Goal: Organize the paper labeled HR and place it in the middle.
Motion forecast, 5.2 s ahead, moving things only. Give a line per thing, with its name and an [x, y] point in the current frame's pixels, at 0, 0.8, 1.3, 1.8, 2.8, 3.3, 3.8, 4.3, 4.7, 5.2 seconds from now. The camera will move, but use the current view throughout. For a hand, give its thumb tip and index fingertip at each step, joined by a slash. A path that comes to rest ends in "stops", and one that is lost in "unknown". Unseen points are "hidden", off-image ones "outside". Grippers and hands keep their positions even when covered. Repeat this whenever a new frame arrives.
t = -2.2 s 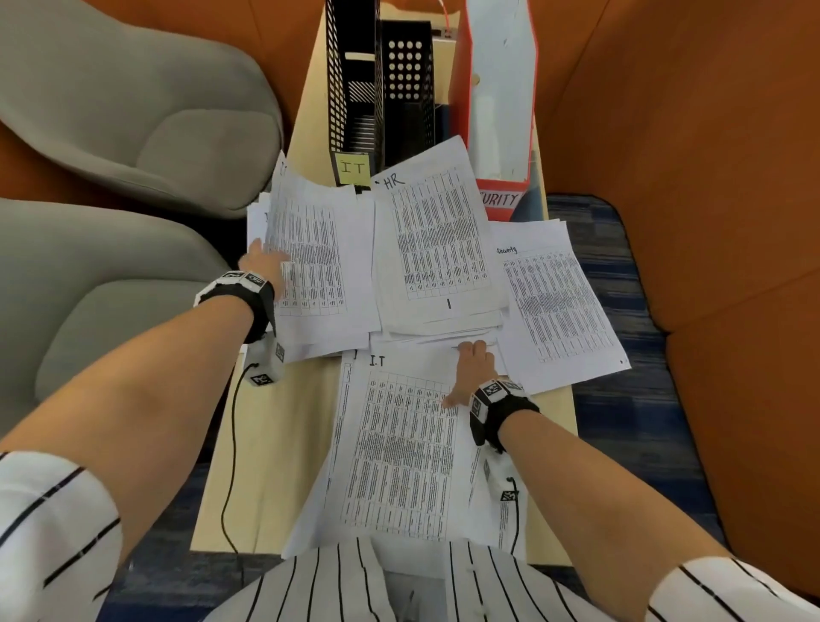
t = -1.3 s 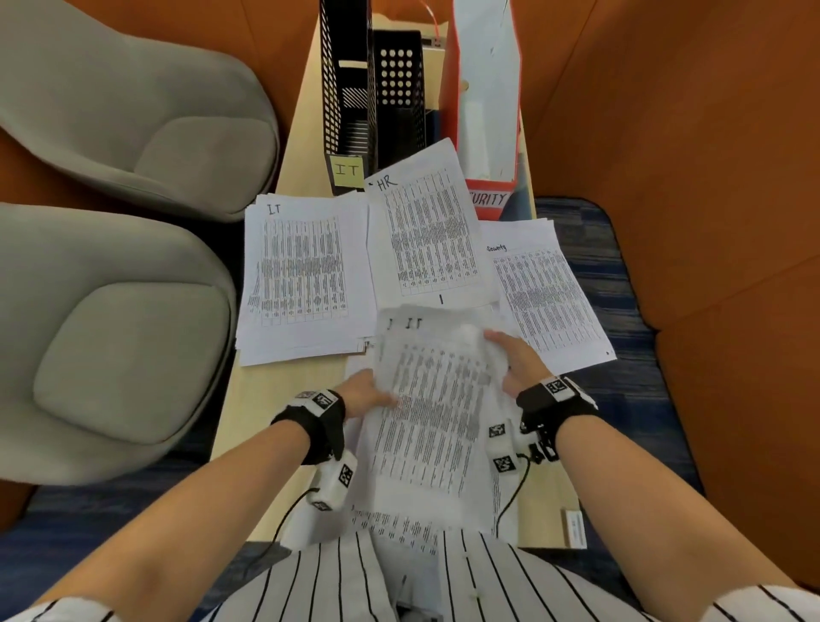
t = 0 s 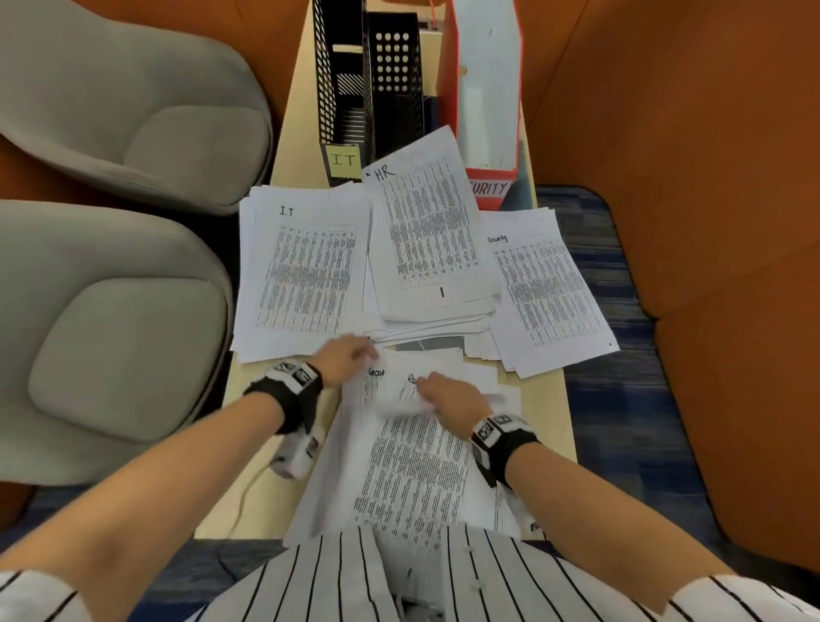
few sheets labeled Security: [416, 462] [433, 458] [435, 358] [479, 283] [556, 288] [556, 288] [556, 288] [556, 288] [556, 288] hidden
few sheets labeled Security: hidden hidden hidden [431, 455] [435, 434] [441, 434] [427, 362] [442, 294] [458, 258] [573, 281]
left hand: [352, 354]/[369, 347] [413, 435]/[412, 409] [399, 329]/[363, 322] [438, 313]/[427, 303] [380, 406]/[393, 405] [388, 394]/[386, 396] [385, 332]/[375, 306] [400, 315]/[392, 298] [410, 284]/[410, 271] [368, 408]/[342, 400]
right hand: [442, 405]/[426, 395] [470, 357]/[482, 359] [456, 355]/[455, 341] [528, 342]/[528, 341] [471, 382]/[485, 349] [477, 362]/[473, 355] [456, 364]/[464, 343] [469, 331]/[477, 297] [500, 319]/[497, 317] [625, 336]/[625, 333]

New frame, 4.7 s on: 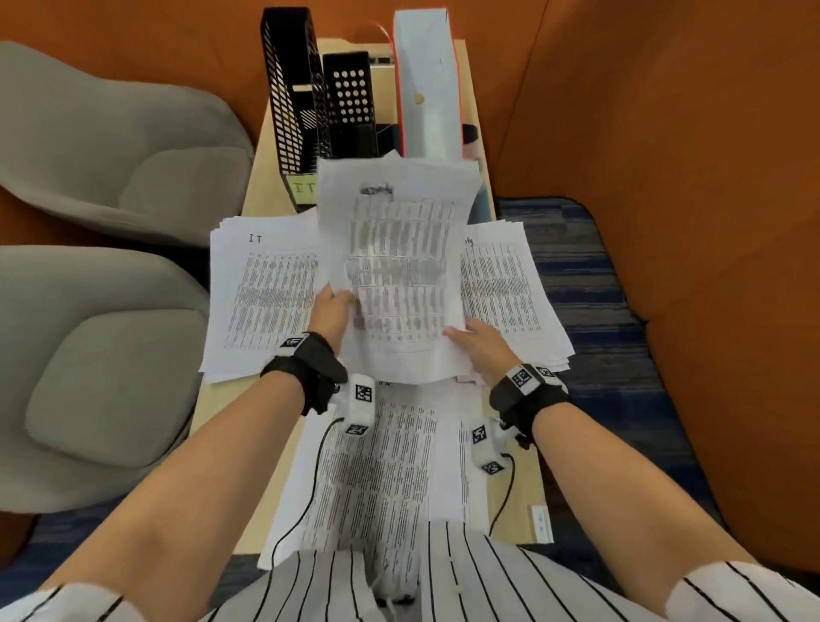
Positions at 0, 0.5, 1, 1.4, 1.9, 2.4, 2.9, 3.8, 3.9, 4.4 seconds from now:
few sheets labeled Security: [397, 269] [525, 286] [503, 294] hidden hidden hidden hidden hidden hidden hidden
few sheets labeled HR: [378, 468] [378, 468] [375, 461] [354, 481] [350, 497] [362, 495] [360, 513] [386, 497] [388, 492] [352, 508]
left hand: [353, 296]/[354, 284] [330, 420]/[307, 414] [321, 413]/[322, 411] [316, 413]/[320, 417] [335, 429]/[358, 422] [342, 415]/[322, 408] [380, 412]/[385, 425] [359, 418]/[337, 419] [366, 422]/[346, 424] [339, 397]/[332, 373]
right hand: [446, 325]/[446, 324] [578, 335]/[581, 332] [426, 391]/[426, 366] [414, 418]/[415, 382] [417, 415]/[417, 380] [431, 419]/[429, 421] [421, 420]/[415, 394] [475, 410]/[496, 411] [450, 413]/[465, 419] [416, 398]/[438, 371]

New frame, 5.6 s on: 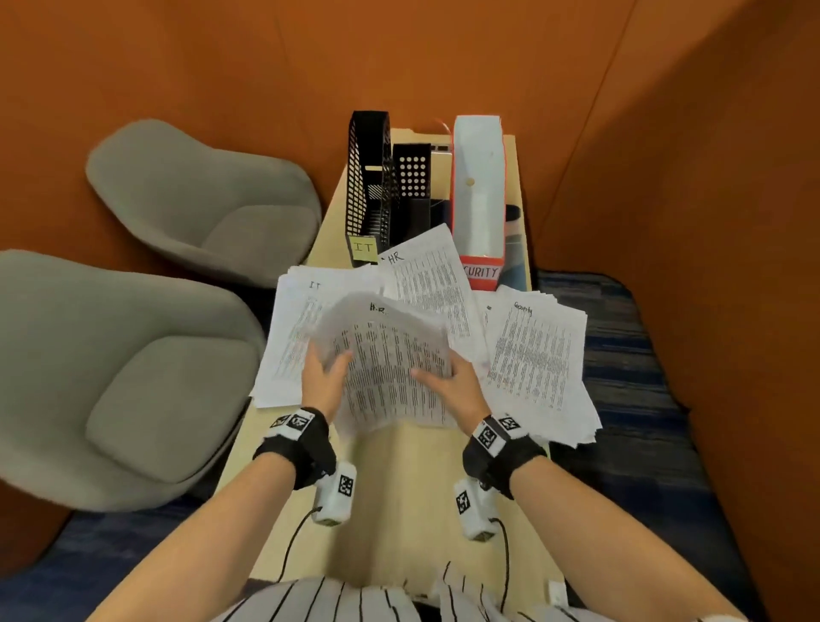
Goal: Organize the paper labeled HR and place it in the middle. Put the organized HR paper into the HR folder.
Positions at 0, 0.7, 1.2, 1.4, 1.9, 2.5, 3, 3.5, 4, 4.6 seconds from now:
stack of papers labeled HR: [433, 285] [433, 285] [420, 303] [427, 304] [419, 311] [443, 276] [461, 302] [412, 322] [401, 393] [396, 382]
few sheets labeled HR: [384, 363] [343, 280] [348, 320] [349, 334] [347, 338] [346, 335] [396, 278] hidden hidden hidden
left hand: [351, 349]/[331, 332] [308, 287]/[311, 287] [315, 326]/[315, 325] [313, 341]/[317, 344] [316, 342]/[312, 346] [315, 340]/[309, 342] [370, 282]/[375, 288] [363, 317]/[361, 294] [357, 366]/[352, 347] [357, 352]/[359, 333]
right hand: [410, 367]/[419, 346] [366, 308]/[394, 301] [451, 317]/[480, 310] [459, 324]/[498, 313] [438, 336]/[470, 330] [478, 303]/[481, 305] [477, 338]/[483, 330] [461, 340]/[458, 335] [427, 387]/[445, 362] [421, 369]/[437, 342]

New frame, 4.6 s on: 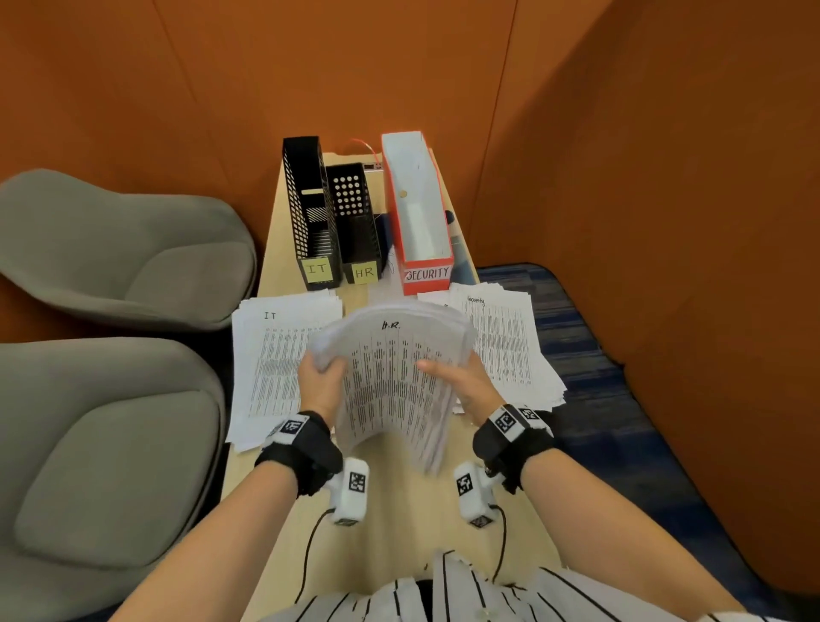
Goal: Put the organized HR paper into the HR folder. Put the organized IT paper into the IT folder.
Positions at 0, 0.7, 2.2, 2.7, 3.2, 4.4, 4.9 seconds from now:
stack of papers labeled HR: [392, 382] [370, 334] [348, 376] [251, 204] [332, 122] [285, 154] [292, 168]
stack of papers labeled IT: [275, 365] [275, 365] [275, 365] [275, 365] [275, 365] [275, 365] [284, 390]
left hand: [346, 364]/[344, 346] [303, 355]/[307, 337] [294, 378]/[302, 365] [269, 271]/[282, 262] [318, 287]/[309, 284] [277, 339]/[267, 329] [244, 384]/[243, 375]
right hand: [413, 365]/[420, 339] [468, 347]/[462, 336] [444, 351]/[445, 347] [423, 218]/[422, 216] [421, 180]/[427, 187] [365, 252]/[373, 248] [317, 377]/[327, 360]

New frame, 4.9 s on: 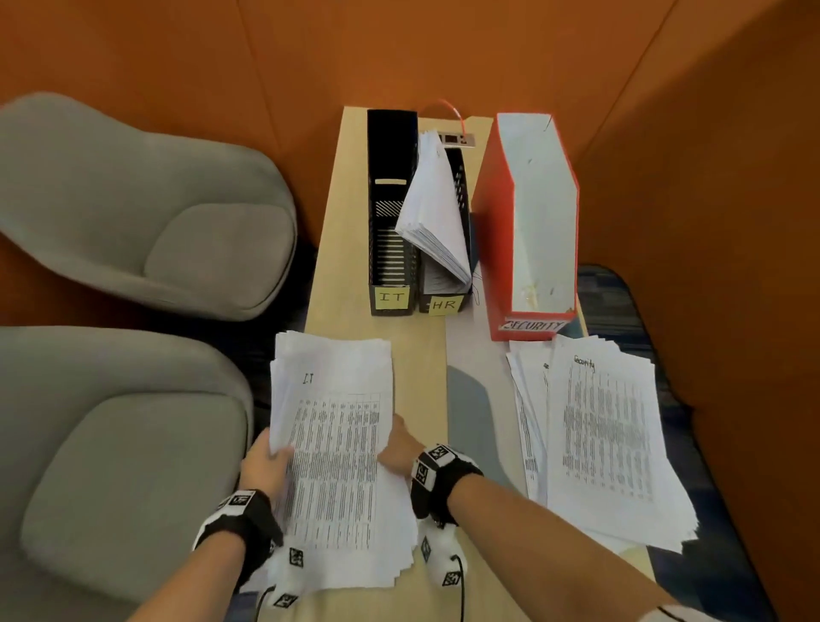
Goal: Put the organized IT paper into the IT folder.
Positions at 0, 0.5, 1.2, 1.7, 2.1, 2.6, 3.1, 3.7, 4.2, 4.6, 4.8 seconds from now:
stack of papers labeled IT: [338, 462] hidden hidden outside [365, 524] [396, 492] [384, 419] [411, 159] [430, 107] [446, 99] [415, 101]
black mesh file holder labeled IT: [391, 212] [391, 212] [391, 212] [391, 212] [391, 212] [391, 212] [391, 212] [391, 212] [391, 212] [391, 212] [384, 234]
left hand: [290, 450]/[288, 433] [302, 412]/[308, 391] [339, 419]/[349, 388] [345, 369]/[332, 344] [290, 405]/[292, 370] [300, 405]/[299, 388] [302, 397]/[300, 382] [326, 229]/[330, 215] [360, 195]/[355, 172] [379, 228]/[355, 208] [364, 234]/[358, 222]
right hand: [381, 449]/[391, 419] [419, 410]/[420, 387] [415, 436]/[423, 391] [451, 365]/[449, 352] [498, 386]/[494, 357] [473, 410]/[476, 383] [460, 417]/[458, 404] [505, 187]/[483, 177] [445, 136]/[447, 157] [474, 140]/[474, 143] [445, 159]/[453, 153]

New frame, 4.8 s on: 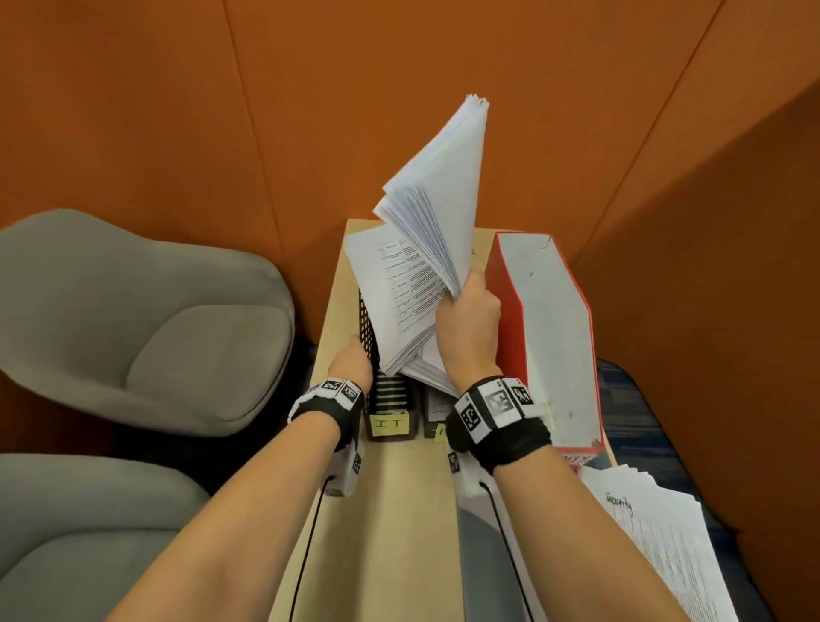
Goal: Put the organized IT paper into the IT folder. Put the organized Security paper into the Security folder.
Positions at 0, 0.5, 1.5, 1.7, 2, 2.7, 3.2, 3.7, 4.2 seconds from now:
stack of papers labeled IT: [423, 244] [420, 249] [378, 334] stops
stack of papers labeled Security: [653, 545] [653, 545] [653, 545] [653, 545] outside hidden hidden outside outside
black mesh file holder labeled IT: [387, 372] [376, 346] [398, 365] [389, 375] stops
left hand: [364, 355]/[357, 341] [358, 368]/[348, 330] [371, 393]/[370, 396] [358, 443]/[348, 442] [574, 609]/[554, 589] [562, 600]/[551, 551] outside [530, 589]/[520, 560] [591, 371]/[589, 359]
right hand: [453, 292]/[461, 285] [450, 296]/[461, 283] [575, 465]/[560, 454] [711, 550]/[746, 550] outside/[673, 620] outside outside [691, 586]/[670, 544] [658, 430]/[658, 417]

